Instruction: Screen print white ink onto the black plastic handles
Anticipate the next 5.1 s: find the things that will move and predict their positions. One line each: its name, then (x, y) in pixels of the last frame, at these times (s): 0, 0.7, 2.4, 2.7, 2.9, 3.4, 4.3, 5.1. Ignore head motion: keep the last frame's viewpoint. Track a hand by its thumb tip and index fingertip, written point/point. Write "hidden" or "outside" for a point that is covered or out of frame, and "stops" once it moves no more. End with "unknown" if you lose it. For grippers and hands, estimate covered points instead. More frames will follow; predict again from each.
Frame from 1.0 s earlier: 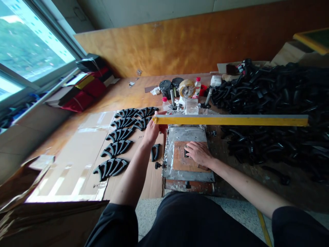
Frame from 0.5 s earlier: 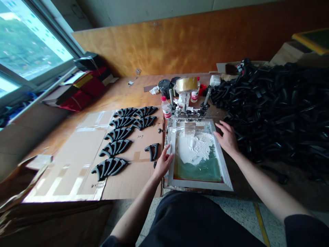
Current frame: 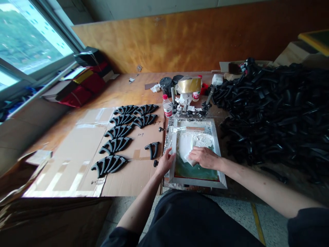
screen printing frame with yellow edge: (199, 153) (202, 152) (215, 118) (201, 150) (196, 151) (196, 151) (211, 129) (219, 119)
ink-covered squeegee: (192, 158) (193, 128) (193, 128) (193, 128) (193, 128) (197, 158) (194, 109) (194, 109)
black plastic handle: hidden hidden (191, 151) hidden hidden hidden (192, 150) (137, 162)
right hand: (194, 157)/(192, 159) (205, 115)/(204, 109) (192, 154)/(187, 151) unknown

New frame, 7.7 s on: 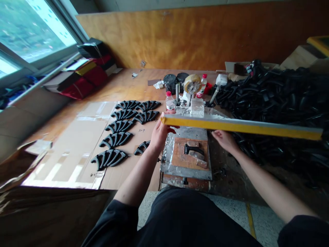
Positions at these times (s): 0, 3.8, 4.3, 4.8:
screen printing frame with yellow edge: (221, 123) (217, 117) (217, 117) (215, 124)
black plastic handle: hidden (250, 142) (193, 149) (194, 149)
left hand: (164, 112)/(174, 115) (158, 144)/(157, 146) (163, 126)/(163, 129) (170, 115)/(176, 120)
right hand: (212, 133)/(213, 135) (246, 141)/(246, 139) (193, 151)/(188, 149) (189, 159)/(185, 155)

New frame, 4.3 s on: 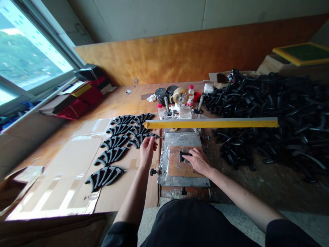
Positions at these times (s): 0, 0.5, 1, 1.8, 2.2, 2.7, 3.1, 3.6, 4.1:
screen printing frame with yellow edge: (200, 123) (199, 130) (192, 157) (191, 158) (197, 136) (202, 122) (202, 122) (204, 122) (192, 157)
ink-covered squeegee: (185, 113) (185, 113) (185, 136) (187, 159) (182, 115) stops
black plastic handle: (186, 156) (187, 156) hidden hidden (186, 156) (176, 160) (164, 160) (148, 160) (148, 160)
black plastic handle: hidden hidden hidden hidden hidden hidden (236, 148) (183, 157) hidden
left hand: (154, 137)/(155, 139) (158, 126)/(164, 130) (171, 161)/(167, 154) (170, 160)/(168, 154) (149, 129)/(162, 129) (178, 160)/(182, 166) unknown
right hand: (188, 159)/(183, 157) (184, 167)/(180, 163) (186, 140)/(184, 131) (186, 159)/(181, 155) unknown

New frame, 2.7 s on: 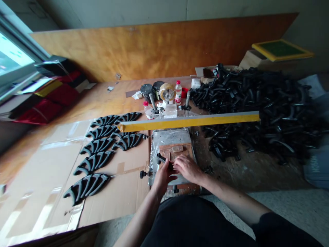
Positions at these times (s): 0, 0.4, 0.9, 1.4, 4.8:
screen printing frame with yellow edge: (185, 121) (185, 121) (189, 121) (181, 156) (181, 155)
black plastic handle: (164, 161) (152, 162) (135, 165) stops
black plastic handle: hidden (221, 143) (167, 160) hidden (121, 172)
right hand: (177, 161)/(176, 163) (223, 143)/(225, 140) (179, 157)/(171, 156) (204, 137)/(202, 136) (202, 145)/(202, 143)

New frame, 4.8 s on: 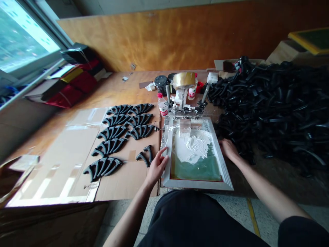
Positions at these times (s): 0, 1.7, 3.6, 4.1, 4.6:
screen printing frame with yellow edge: (194, 151) (213, 114) (206, 118) stops
black plastic handle: hidden (189, 150) hidden hidden (174, 161)
white wiping cloth: hidden hidden (197, 107) (212, 107) hidden
left hand: (168, 156)/(167, 149) (153, 119)/(164, 115) unknown
right hand: (215, 143)/(215, 141) (203, 139)/(205, 139) (198, 108)/(198, 107) (216, 104)/(215, 105) unknown

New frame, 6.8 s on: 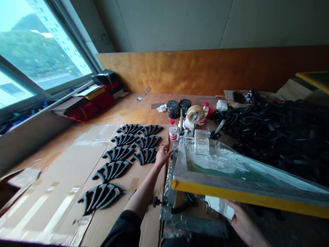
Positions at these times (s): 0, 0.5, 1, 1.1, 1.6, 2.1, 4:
white wiping cloth: (220, 205) (223, 204) (226, 203) (226, 203) (230, 210) (232, 213) (195, 198)
clear plastic bottle with red cap: (173, 132) (169, 125) (159, 196) (180, 198) (203, 212) (204, 216) (173, 132)
left hand: (173, 146)/(170, 142) (175, 127)/(170, 126) (168, 194)/(163, 184) (176, 215)/(173, 198) (193, 227)/(191, 208) (192, 233)/(190, 213) (176, 183)/(176, 180)
right hand: (223, 197)/(219, 194) (243, 194)/(231, 189) (234, 195)/(224, 190) (233, 197)/(223, 191) (239, 203)/(224, 196) (242, 204)/(227, 198) (195, 198)/(189, 191)

